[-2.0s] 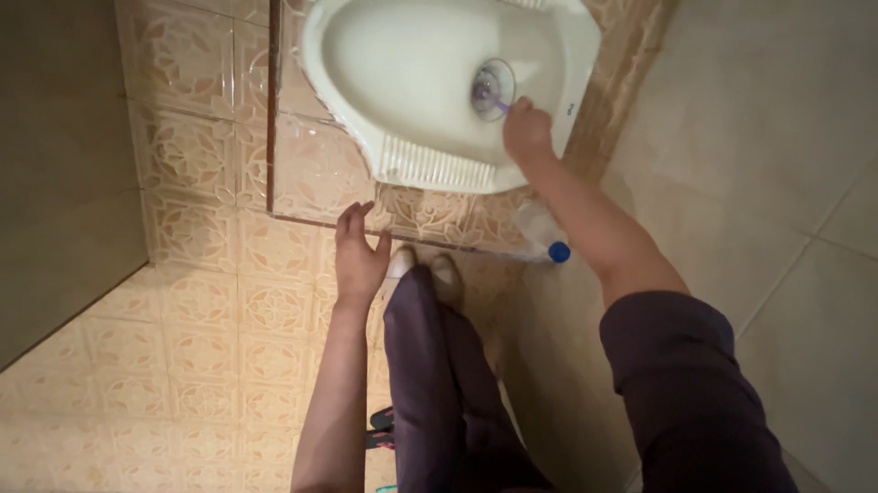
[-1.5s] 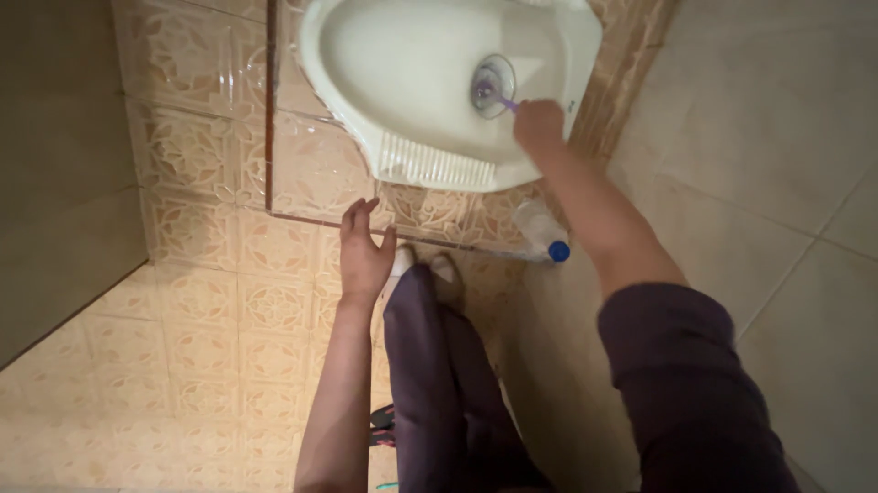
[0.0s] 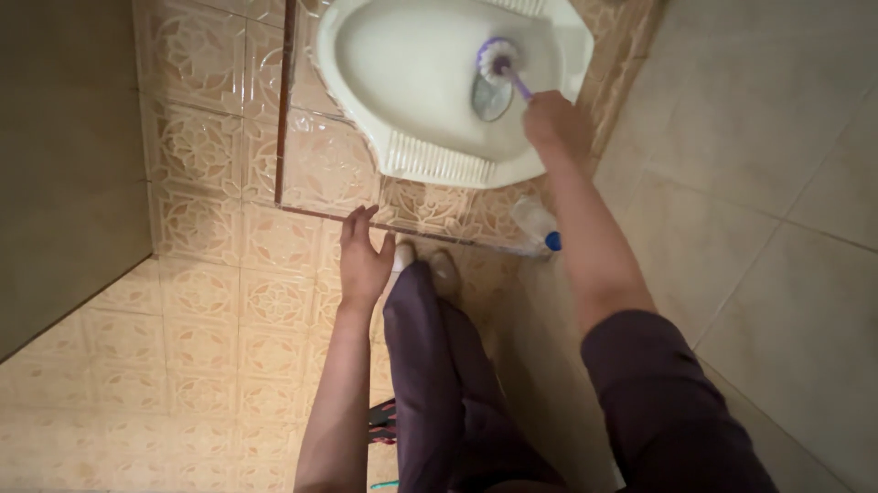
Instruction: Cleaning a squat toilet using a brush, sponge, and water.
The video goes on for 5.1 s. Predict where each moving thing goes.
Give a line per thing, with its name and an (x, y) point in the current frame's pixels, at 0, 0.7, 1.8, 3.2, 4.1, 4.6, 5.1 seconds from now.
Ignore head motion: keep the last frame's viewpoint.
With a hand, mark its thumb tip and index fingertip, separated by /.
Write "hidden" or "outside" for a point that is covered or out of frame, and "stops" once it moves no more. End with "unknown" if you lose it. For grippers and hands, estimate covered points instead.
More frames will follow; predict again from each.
purple toilet brush: (512, 75) (530, 115) (456, 132) (519, 88) (501, 103) (514, 140) (423, 131)
right hand: (534, 97)/(532, 102) (540, 162)/(538, 157) (462, 177)/(462, 175) (525, 118)/(525, 123) (522, 129)/(524, 134) (542, 160)/(546, 156) (444, 179)/(448, 182)

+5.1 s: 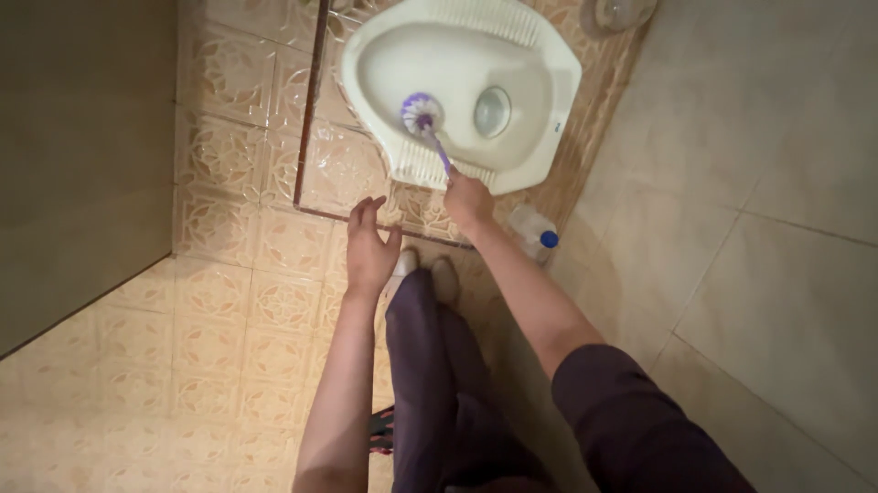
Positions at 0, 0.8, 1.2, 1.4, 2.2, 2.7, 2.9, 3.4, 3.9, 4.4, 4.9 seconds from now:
purple toilet brush: (434, 138) (469, 113) (456, 129) (459, 131) (462, 94) (459, 101) (460, 94) (446, 103) (445, 98) (454, 104) (457, 112)
left hand: (397, 227)/(382, 197) (331, 213)/(307, 185) (52, 48)/(58, 20) outside unknown
right hand: (452, 182)/(455, 185) (483, 139)/(481, 146) (465, 145)/(466, 154) (465, 151)/(467, 157) (469, 107)/(468, 108) (473, 110)/(471, 110) (474, 105)/(472, 104) (461, 115)/(458, 114) (462, 114)/(459, 115) (470, 126)/(468, 131) (468, 138)/(466, 149)

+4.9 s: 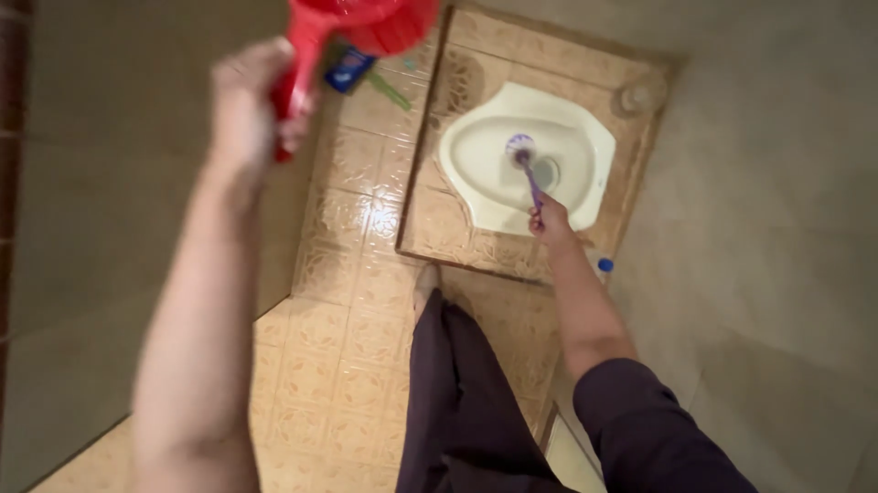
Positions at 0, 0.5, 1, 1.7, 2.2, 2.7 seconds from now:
purple toilet brush: (530, 174) (519, 182) stops
red plastic water dipper: (354, 19) (485, 124) (480, 155) (476, 157) (477, 146) (489, 140)
left hand: (278, 44)/(298, 75) (452, 163)/(457, 167) (464, 180)/(458, 182) (473, 185)/(465, 185) (478, 181)/(472, 180) (482, 180)/(480, 177)
right hand: (538, 192)/(537, 200) (527, 205)/(521, 199) (525, 209)/(521, 196) (514, 208)/(512, 198) (516, 209)/(514, 204) (516, 203)/(513, 197)

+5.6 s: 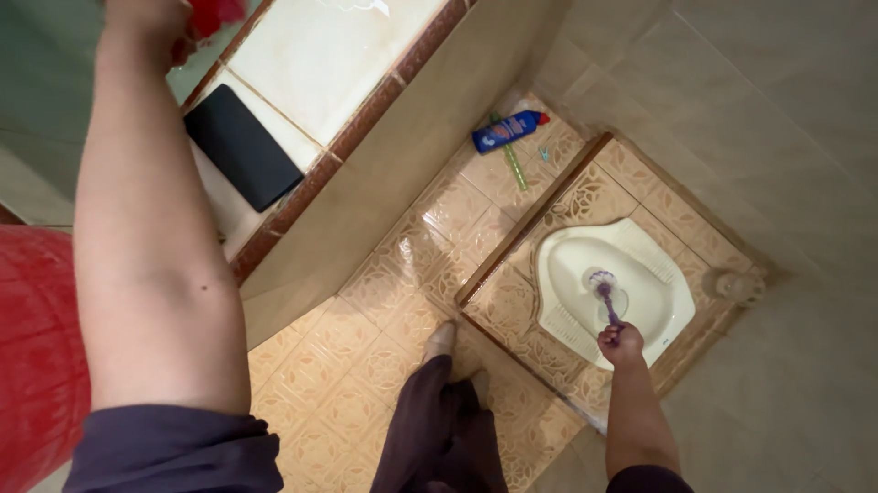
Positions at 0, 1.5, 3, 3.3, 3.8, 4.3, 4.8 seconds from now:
purple toilet brush: (609, 304) (611, 306) (582, 316) (584, 315) (586, 316) (584, 315) (594, 317)
red plastic water dipper: (213, 14) (424, 85) (579, 287) (578, 291) (572, 289) (577, 281) (586, 276)
left hand: outside (470, 24)/(465, 61) (548, 299)/(545, 296) (552, 306)/(545, 300) (554, 308)/(549, 299) (562, 307)/(555, 300) (563, 311)/(564, 308)
right hand: (617, 319)/(616, 321) (612, 327)/(611, 337) (577, 344)/(576, 330) (581, 338)/(579, 325) (583, 339)/(579, 327) (581, 337)/(579, 325) (589, 337)/(586, 330)

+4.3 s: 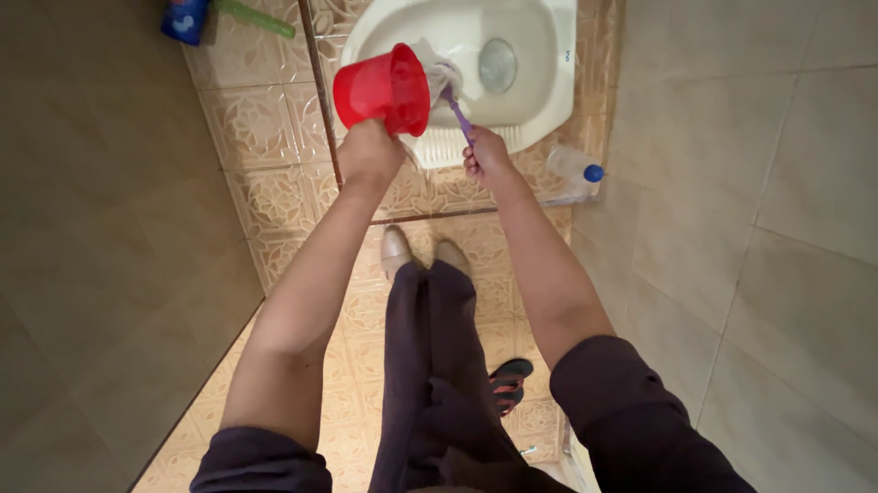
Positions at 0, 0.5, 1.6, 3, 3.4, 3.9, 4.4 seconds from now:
purple toilet brush: (456, 108) (466, 101) (477, 95) outside outside outside outside
red plastic water dipper: (383, 92) (391, 74) (426, 17) (323, 103) (319, 113) (353, 68) (382, 51)
left hand: (393, 137)/(385, 135) (407, 136)/(405, 131) (413, 112)/(413, 102) (356, 175)/(358, 171) (352, 182)/(348, 172) (374, 150)/(371, 138) (393, 139)/(391, 128)
right hand: (471, 135)/(463, 122) (478, 127)/(470, 121) (491, 123)/(485, 118) outside outside outside outside

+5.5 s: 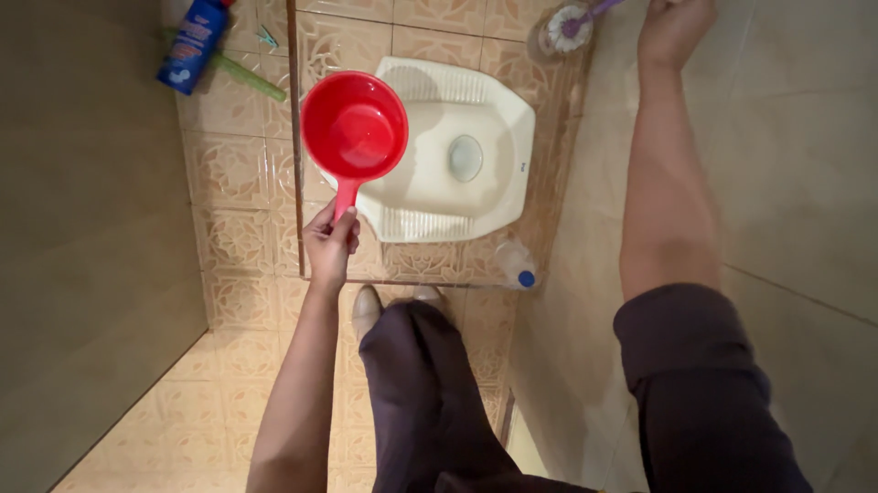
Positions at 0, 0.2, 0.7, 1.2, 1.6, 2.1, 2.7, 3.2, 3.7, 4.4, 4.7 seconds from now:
red plastic water dipper: (354, 130) (350, 130) (281, 132) (107, 193) outside outside outside outside (202, 150) (431, 211) (436, 203)
left hand: (351, 208)/(349, 191) (339, 210)/(348, 196) (296, 232)/(308, 197) (163, 313)/(136, 277) outside outside outside (23, 249)/(48, 208) (264, 196)/(292, 178) (400, 164)/(408, 160) (396, 156)/(405, 159)
right hand: outside (614, 43)/(599, 44) (359, 192)/(346, 194) (200, 265)/(193, 263) outside outside outside outside (318, 233)/(319, 229) (450, 263)/(453, 254) (457, 256)/(457, 251)

